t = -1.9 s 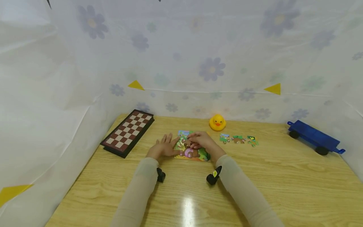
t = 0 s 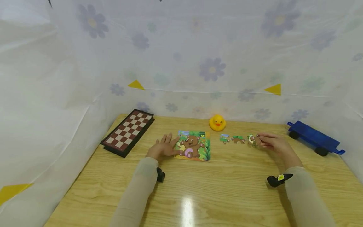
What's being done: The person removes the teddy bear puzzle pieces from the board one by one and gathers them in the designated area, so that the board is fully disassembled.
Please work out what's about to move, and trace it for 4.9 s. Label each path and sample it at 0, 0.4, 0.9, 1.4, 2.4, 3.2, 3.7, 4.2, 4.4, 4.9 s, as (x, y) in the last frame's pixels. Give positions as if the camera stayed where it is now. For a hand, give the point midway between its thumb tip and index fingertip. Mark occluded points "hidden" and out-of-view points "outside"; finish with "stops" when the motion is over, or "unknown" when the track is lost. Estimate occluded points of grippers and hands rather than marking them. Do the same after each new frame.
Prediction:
puzzle piece with bear paw and pale green edge: (254, 140) (265, 142) stops
right hand: (261, 135) (272, 138) (272, 139) (274, 138) (256, 131) (211, 134) (196, 138) stops

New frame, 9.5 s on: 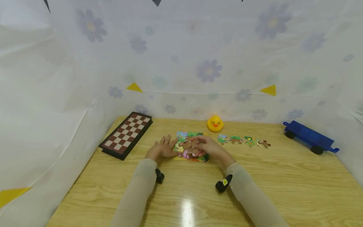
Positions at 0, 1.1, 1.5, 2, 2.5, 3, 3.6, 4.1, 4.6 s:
brown puzzle piece with bear face and chest: (195, 149) (244, 144) (261, 146) (276, 147) (280, 148) stops
right hand: (195, 143) (245, 137) (262, 139) (279, 140) (283, 142) (286, 141) (282, 139) (269, 134) (248, 134)

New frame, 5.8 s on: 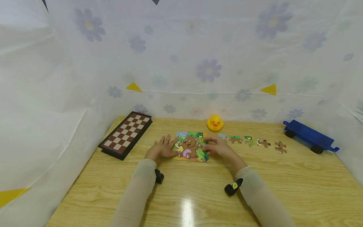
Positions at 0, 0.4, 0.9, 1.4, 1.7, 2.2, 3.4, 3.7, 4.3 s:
puzzle piece with bear paw and dark green leaves: (201, 146) (201, 145) (201, 145) (202, 144) (201, 145) (201, 145) (202, 145) (202, 145) (217, 147)
right hand: (205, 143) (205, 144) (204, 142) (204, 138) (205, 137) (204, 140) (205, 141) (206, 141) (223, 142)

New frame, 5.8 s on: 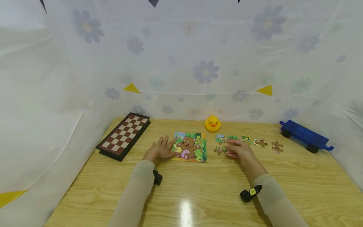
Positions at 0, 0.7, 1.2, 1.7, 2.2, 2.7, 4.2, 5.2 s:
right hand: (228, 144) (213, 142) (197, 144) (186, 145) (184, 147) (182, 147) (181, 147) (184, 144)

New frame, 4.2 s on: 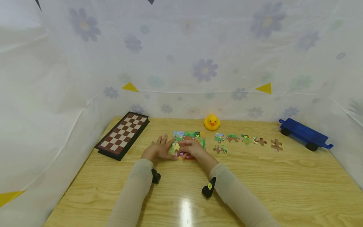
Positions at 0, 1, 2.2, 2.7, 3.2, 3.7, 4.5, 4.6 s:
yellow and pink corner puzzle piece: (178, 151) (179, 151) (215, 143) (233, 144) (236, 148) (239, 149) hidden hidden
right hand: (180, 146) (183, 143) (219, 138) (238, 139) (241, 144) (244, 144) (228, 137) (225, 137)

